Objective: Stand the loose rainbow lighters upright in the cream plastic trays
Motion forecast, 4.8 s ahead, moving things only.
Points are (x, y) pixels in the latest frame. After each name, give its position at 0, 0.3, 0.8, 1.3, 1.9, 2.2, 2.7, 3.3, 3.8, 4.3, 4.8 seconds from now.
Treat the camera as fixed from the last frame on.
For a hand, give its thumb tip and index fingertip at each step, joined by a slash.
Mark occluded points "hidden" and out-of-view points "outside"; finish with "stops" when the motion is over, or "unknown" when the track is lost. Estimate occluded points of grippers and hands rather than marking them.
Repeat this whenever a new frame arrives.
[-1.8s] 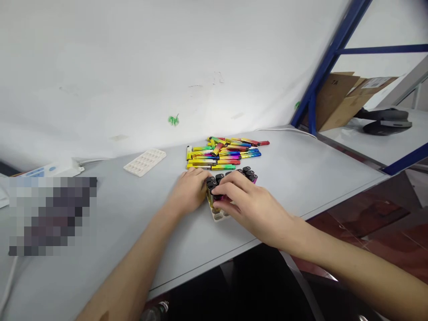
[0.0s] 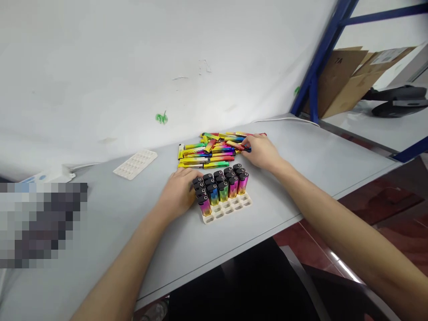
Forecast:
red and gold lighter: (237, 145) (247, 136) (247, 138) (248, 142) (249, 141) (247, 143) (245, 152) (218, 203) stops
red and gold lighter: hidden hidden hidden hidden hidden hidden hidden (242, 136) (244, 135) (245, 135) (264, 127)
right hand: (244, 150)/(243, 146) (244, 130)/(250, 132) (247, 125)/(243, 137) (249, 122)/(244, 142) (248, 126)/(244, 139) (245, 133)/(243, 139) (239, 137)/(243, 144) (212, 204)/(219, 196) (224, 153)/(229, 158) (251, 138)/(252, 134) (261, 114)/(266, 120)

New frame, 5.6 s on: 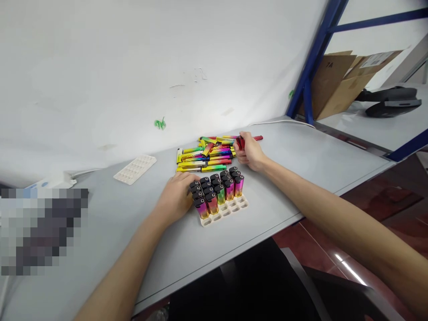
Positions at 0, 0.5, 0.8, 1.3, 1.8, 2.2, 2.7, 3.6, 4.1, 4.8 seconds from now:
red and gold lighter: (241, 144) (240, 145) (233, 144) (235, 184) (224, 197) stops
red and gold lighter: (257, 138) (257, 138) (257, 138) (257, 138) (257, 138) (257, 138) (257, 138) (273, 130) (257, 139) (257, 139)
right hand: (238, 132)/(240, 147) (237, 134)/(235, 148) (230, 139)/(232, 143) (237, 185)/(240, 168) (223, 200)/(221, 190) (221, 206)/(219, 198) (232, 178)/(232, 179) (267, 122)/(272, 123) (254, 120)/(252, 138) (255, 127)/(254, 139)

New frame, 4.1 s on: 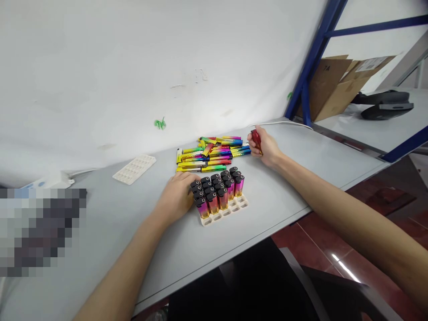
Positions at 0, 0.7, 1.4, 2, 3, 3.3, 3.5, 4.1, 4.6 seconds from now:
red and gold lighter: (257, 140) (257, 140) (254, 141) (254, 165) (235, 193) stops
right hand: (254, 121)/(252, 138) (255, 128)/(254, 140) (254, 125)/(249, 142) (252, 155)/(254, 149) (233, 199)/(235, 190) (236, 172)/(243, 175) (235, 136)/(238, 143) (239, 148)/(238, 144) (240, 150)/(237, 145)

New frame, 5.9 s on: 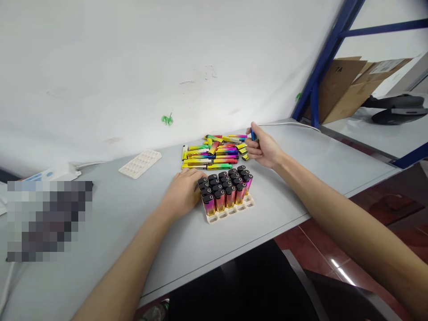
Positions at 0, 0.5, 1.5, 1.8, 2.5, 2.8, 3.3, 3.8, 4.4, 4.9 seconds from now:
blue and gold lighter: (253, 136) (253, 140) (262, 164) (252, 188) stops
red and gold lighter: (214, 147) (214, 147) (214, 147) (214, 147) (214, 147) (214, 147) (213, 147) (224, 144) (258, 142) (254, 145)
left hand: (202, 188)/(208, 186) (201, 188)/(208, 186) (200, 187)/(208, 186) (199, 187)/(207, 186) (200, 187)/(207, 186) (200, 186)/(208, 185) (200, 186)/(209, 183) (201, 177)/(205, 178) (194, 174)/(196, 164) (192, 173)/(193, 168)
right hand: (250, 121)/(250, 136) (251, 129)/(253, 142) (259, 152)/(261, 161) (257, 188)/(256, 179) (246, 151)/(248, 156) (213, 142)/(219, 144) (212, 149)/(217, 146) (219, 145)/(224, 148) (257, 125)/(255, 144) (255, 129)/(250, 148)

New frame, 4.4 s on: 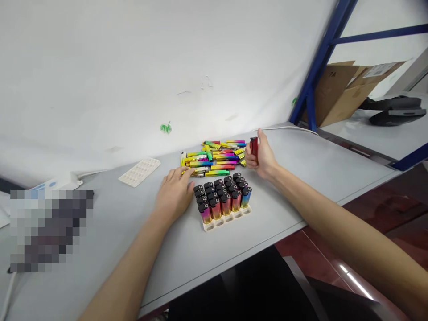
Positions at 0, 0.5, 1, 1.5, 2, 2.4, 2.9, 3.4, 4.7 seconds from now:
red and gold lighter: (254, 149) (251, 151) (247, 153) (249, 152) (249, 152) (244, 157) (215, 216) (207, 222) (207, 220)
silver and gold lighter: (193, 172) (194, 171) (193, 173) (179, 176) (179, 181) (190, 172) (188, 181) (193, 174) (242, 144)
left hand: (192, 182)/(194, 171) (190, 180)/(192, 175) (188, 177)/(188, 173) (174, 162)/(174, 165) (185, 176)/(182, 172) (196, 176)/(192, 166) (198, 180)/(197, 175) (199, 177)/(200, 175) (196, 186)/(203, 169)
right hand: (253, 132)/(251, 150) (251, 135)/(246, 154) (244, 136)/(243, 155) (246, 142)/(247, 154) (248, 141)/(246, 152) (238, 149)/(238, 156) (219, 218)/(222, 200) (209, 229)/(208, 221) (235, 133)/(234, 139)

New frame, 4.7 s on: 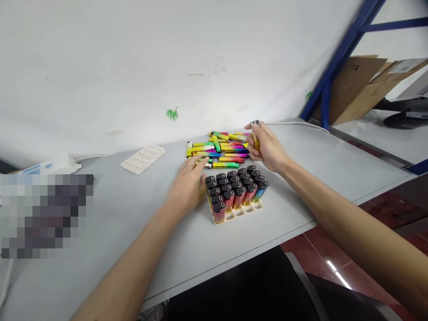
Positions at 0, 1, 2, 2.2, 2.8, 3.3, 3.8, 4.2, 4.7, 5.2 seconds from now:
silver and gold lighter: (255, 135) (258, 141) (274, 138) (287, 155) (233, 205) (231, 208) stops
silver and gold lighter: hidden hidden hidden hidden hidden hidden (213, 139) (245, 127) (257, 138) (255, 141)
left hand: (203, 177)/(210, 160) (200, 185)/(206, 165) (200, 186)/(207, 167) (201, 186)/(208, 168) (204, 185)/(208, 167) (203, 184)/(209, 168) (204, 183)/(209, 167) (203, 184)/(209, 168) stops
right hand: (251, 121)/(247, 129) (258, 127)/(260, 147) (271, 127)/(274, 133) (288, 150)/(293, 136) (234, 211)/(236, 207) (236, 145)/(238, 152) (210, 149)/(210, 146) (236, 119)/(240, 122) (254, 122)/(253, 137) (253, 130)/(254, 143)

